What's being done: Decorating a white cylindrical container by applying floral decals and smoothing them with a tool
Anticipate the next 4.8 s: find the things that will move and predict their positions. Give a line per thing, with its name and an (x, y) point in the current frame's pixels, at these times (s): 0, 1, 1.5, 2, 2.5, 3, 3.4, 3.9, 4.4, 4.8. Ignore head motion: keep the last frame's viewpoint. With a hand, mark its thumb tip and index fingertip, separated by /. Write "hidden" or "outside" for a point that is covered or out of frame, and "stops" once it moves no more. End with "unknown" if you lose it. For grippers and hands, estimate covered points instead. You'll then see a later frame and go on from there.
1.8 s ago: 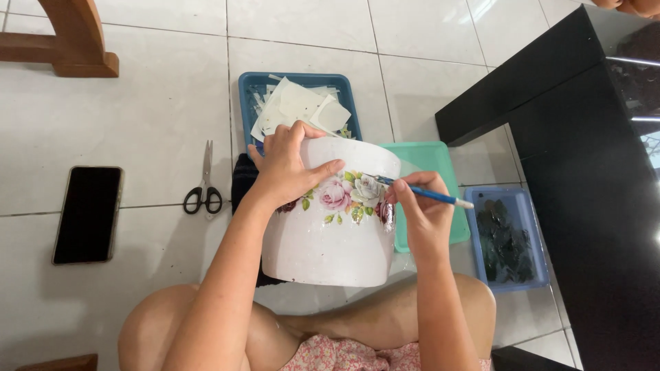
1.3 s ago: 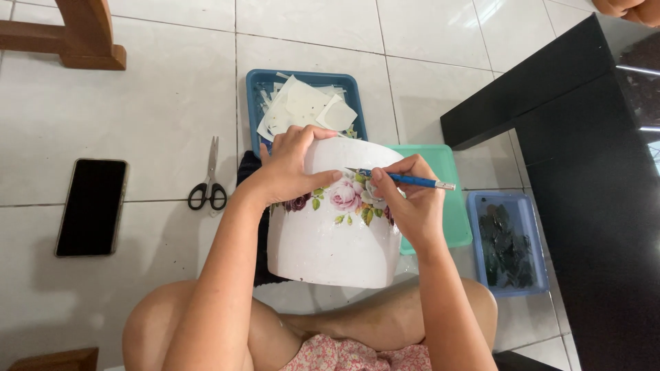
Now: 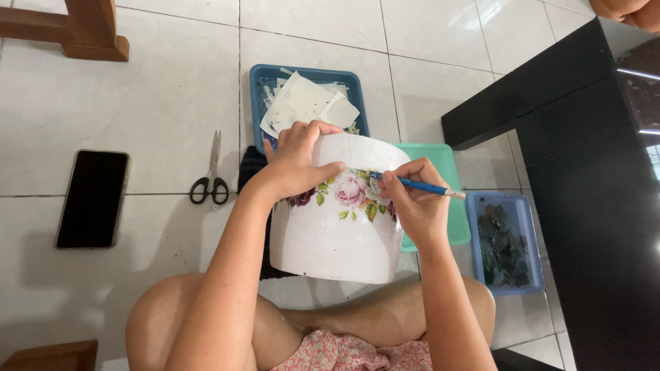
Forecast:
blue craft knife: (416, 184) (422, 157) (432, 179) (429, 182) (468, 198) (488, 226) (481, 218) stops
left hand: (340, 170)/(337, 135) (339, 170)/(337, 135) (358, 167)/(334, 137) (358, 154)/(335, 135) (327, 118)/(338, 117) (322, 125)/(321, 118) (313, 126)/(310, 116) (330, 81)/(329, 82) (320, 79)/(319, 87) (311, 87)/(306, 94)
right hand: (387, 173)/(393, 178) (394, 159)/(404, 158) (414, 168)/(419, 165) (415, 169)/(418, 168) (462, 186)/(461, 188) (481, 212)/(479, 217) (473, 205)/(473, 208) stops

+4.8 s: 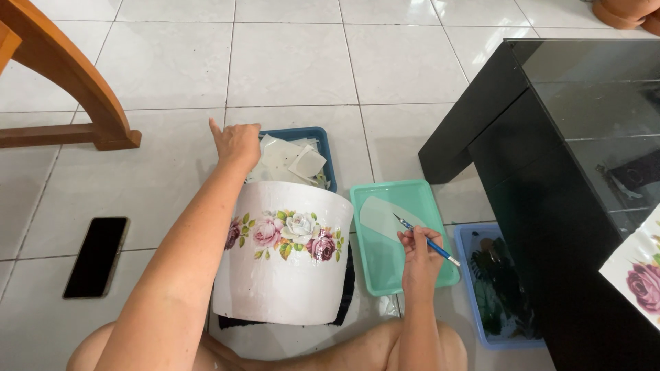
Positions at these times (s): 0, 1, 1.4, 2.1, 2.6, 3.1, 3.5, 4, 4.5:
blue craft knife: (428, 241) (428, 241) (425, 241) (419, 246) stops
left hand: (259, 140)/(256, 147) (250, 149)/(251, 155) (257, 131)/(260, 129) (246, 173)/(243, 174) (242, 177)/(246, 167) (258, 190)/(258, 164) (271, 200)/(274, 177) stops
right hand: (418, 226)/(420, 231) (418, 225)/(419, 229) (417, 227)/(419, 231) (412, 233)/(406, 231) (407, 233)/(402, 232) stops

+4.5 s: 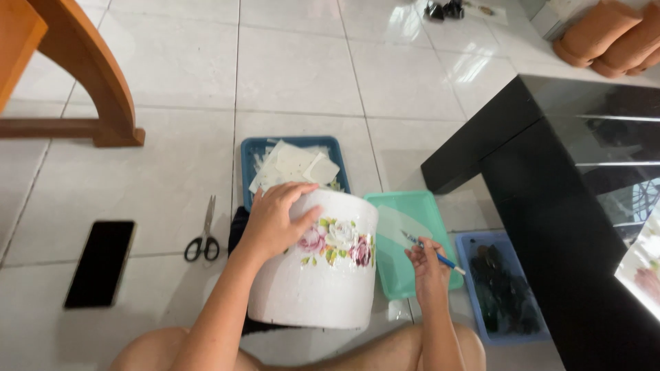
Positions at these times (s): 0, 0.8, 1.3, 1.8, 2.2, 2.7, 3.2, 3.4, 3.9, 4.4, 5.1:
blue craft knife: (434, 254) (382, 227) (376, 228) (381, 229) (380, 212) (379, 197) (384, 210) (385, 235) (384, 243) (391, 228) (386, 194)
right hand: (428, 243)/(422, 241) (361, 218)/(363, 219) (355, 220)/(359, 220) (357, 220)/(360, 221) (356, 213)/(360, 208) (354, 206)/(358, 197) (360, 212)/(364, 210) (362, 225)/(364, 228) (361, 231)/(363, 234) (366, 223)/(370, 222) (366, 209)/(381, 192)

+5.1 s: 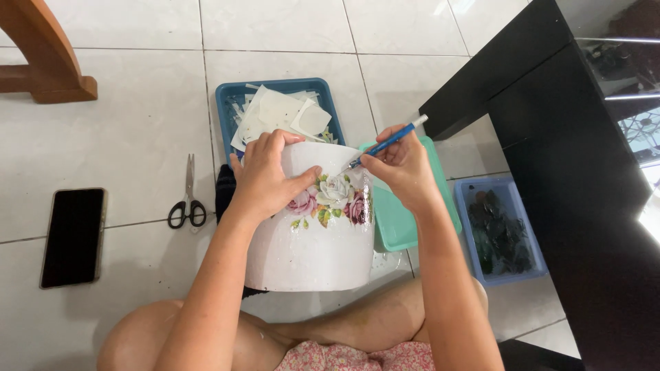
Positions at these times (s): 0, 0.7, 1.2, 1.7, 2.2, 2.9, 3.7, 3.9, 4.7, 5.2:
blue craft knife: (386, 143) (392, 152) (398, 180) (398, 154) (456, 211) (447, 205) (441, 198) stops
left hand: (322, 171)/(300, 144) (322, 172)/(301, 144) (320, 173)/(302, 144) (319, 174)/(301, 144) (340, 167)/(328, 143) (318, 124)/(321, 128) (301, 118)/(307, 118) (316, 128)/(325, 129) (310, 117)/(309, 109) (307, 117)/(302, 102)
right hand: (363, 161)/(380, 141) (368, 162)/(387, 148) (375, 176)/(397, 176) (379, 160)/(398, 150) (442, 210)/(457, 206) (435, 203)/(445, 204) (430, 195)/(441, 195) stops

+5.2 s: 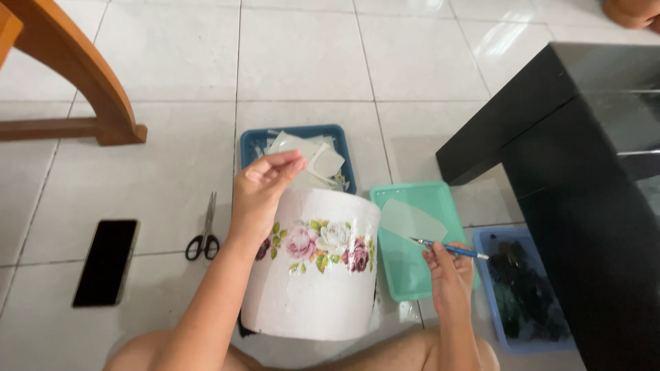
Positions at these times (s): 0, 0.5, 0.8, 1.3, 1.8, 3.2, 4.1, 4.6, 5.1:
blue craft knife: (449, 248) (450, 247) (450, 247) (449, 247) (450, 247) (451, 246) (397, 244) (394, 244) (395, 249)
left hand: (301, 166)/(298, 153) (287, 162)/(280, 163) (297, 172)/(287, 168) (292, 166)/(288, 152) (282, 160)/(289, 150) (298, 152)/(290, 145) (351, 220)/(351, 195) (348, 222)/(350, 198) (350, 226)/(350, 198)
right hand: (437, 245)/(450, 247) (439, 245)/(452, 244) (439, 244)/(452, 243) (437, 244)/(448, 244) (438, 243)/(449, 243) (442, 241)/(451, 244) (382, 236)/(384, 232) (378, 238)/(380, 233) (380, 241)/(382, 238)

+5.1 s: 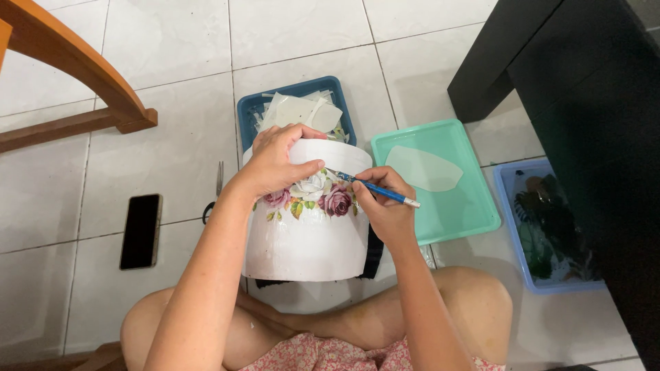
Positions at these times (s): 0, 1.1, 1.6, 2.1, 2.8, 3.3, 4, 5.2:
blue craft knife: (373, 188) (362, 213) (377, 196) (380, 199) (382, 177) (384, 179) (388, 180) (380, 204)
left hand: (323, 170)/(324, 142) (320, 169)/(320, 141) (319, 170)/(319, 142) (318, 168)/(318, 140) (312, 170)/(312, 139) stops
right hand: (355, 181)/(358, 178) (347, 200)/(350, 198) (357, 193)/(361, 186) (360, 194)/(363, 185) (361, 181)/(363, 171) (363, 183)/(366, 175) (367, 181)/(369, 174) (360, 194)/(370, 197)

